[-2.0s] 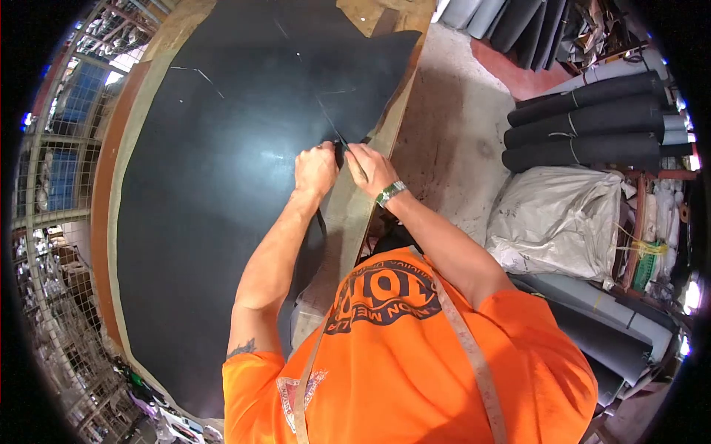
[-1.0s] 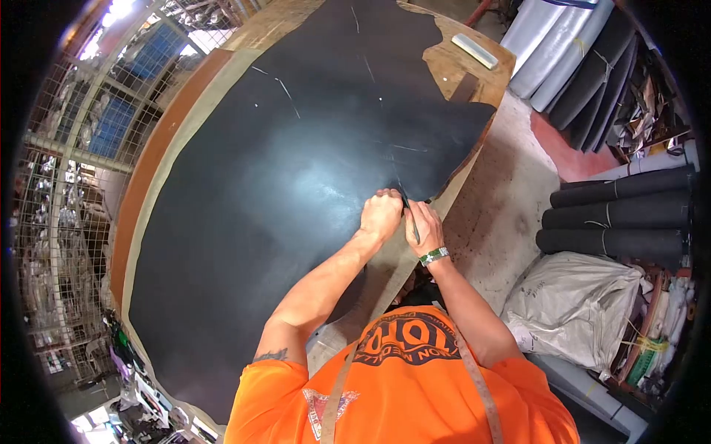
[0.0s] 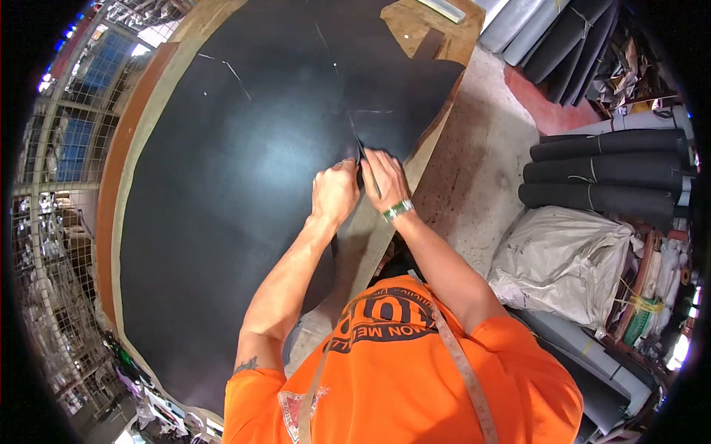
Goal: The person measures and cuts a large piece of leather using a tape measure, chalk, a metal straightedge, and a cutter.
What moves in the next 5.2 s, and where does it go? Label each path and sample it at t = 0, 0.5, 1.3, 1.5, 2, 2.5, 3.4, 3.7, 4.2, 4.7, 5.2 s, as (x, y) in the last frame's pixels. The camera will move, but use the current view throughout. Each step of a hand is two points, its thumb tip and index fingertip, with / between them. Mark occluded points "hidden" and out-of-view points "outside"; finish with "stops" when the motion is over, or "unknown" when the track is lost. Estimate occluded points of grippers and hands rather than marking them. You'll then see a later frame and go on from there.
large black leather hide: (256, 183) (253, 172) (281, 124) (276, 102) (279, 117) (277, 119) (272, 117) (267, 108) (247, 91) (238, 87) (240, 93)
teal utility cutter: (370, 172) (356, 130) (385, 66) (367, 70) (361, 88) (361, 95) (345, 97) (323, 85) (292, 73) (268, 63) (272, 65)
left hand: (354, 168)/(350, 164) (345, 166)/(342, 158) (364, 167)/(360, 150) (350, 142)/(345, 123) (337, 120)/(320, 107) (331, 120)/(322, 112) (322, 108)/(321, 112) (309, 102)/(308, 105) (283, 92)/(282, 91) (271, 93)/(267, 86) (264, 98)/(261, 96)
right hand: (364, 161)/(366, 149) (352, 126)/(352, 118) (383, 60)/(375, 59) (366, 68)/(360, 66) (360, 87)/(352, 84) (360, 92)/(353, 89) (340, 95)/(336, 88) (320, 84)/(315, 78) (290, 71)/(283, 65) (264, 62)/(260, 58) (267, 66)/(262, 60)

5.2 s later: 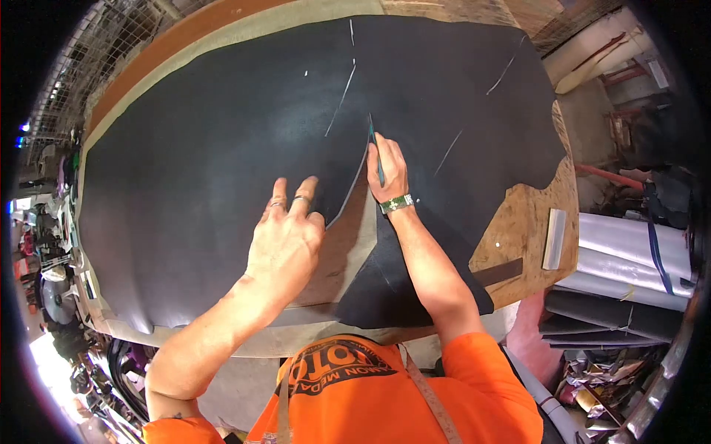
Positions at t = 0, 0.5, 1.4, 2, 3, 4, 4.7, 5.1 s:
large black leather hide: (311, 166) (314, 160) (308, 142) (268, 133) (314, 121) (306, 110) (282, 98) (311, 94)
teal utility cutter: (377, 153) (373, 125) (363, 76) (364, 76) (364, 70) (352, 24) (336, 7) (336, 10)
left hand: (310, 234)/(309, 229) (311, 255)/(320, 239) (282, 236)/(284, 223) (354, 118)/(347, 96) (335, 75)/(331, 79) (322, 66)/(319, 68) (299, 48)/(293, 46) (331, 27)/(325, 26)
right hand: (373, 147)/(376, 135) (372, 117)/(373, 108) (359, 69)/(361, 65) (351, 82)/(355, 67) (363, 70)/(366, 61) (350, 15)/(352, 15) (333, 4)/(335, 1) (333, 6)/(335, 8)

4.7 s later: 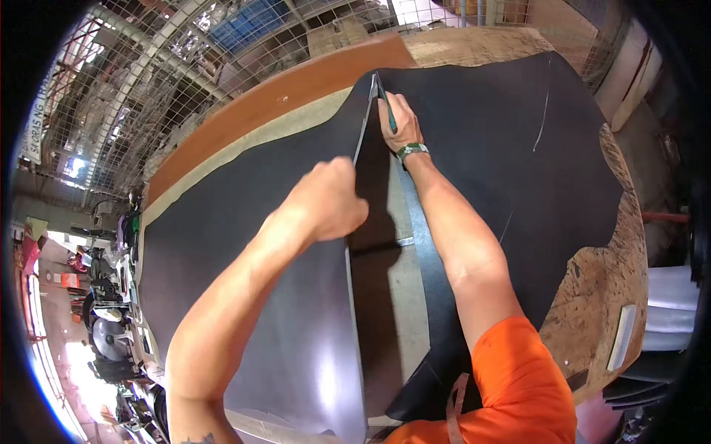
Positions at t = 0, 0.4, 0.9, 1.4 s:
large black leather hide: (339, 246) (373, 227) (365, 222) (359, 221)
left hand: (348, 197)/(342, 187) (384, 143)/(377, 137) (372, 142)/(367, 144) (369, 148)/(359, 153)

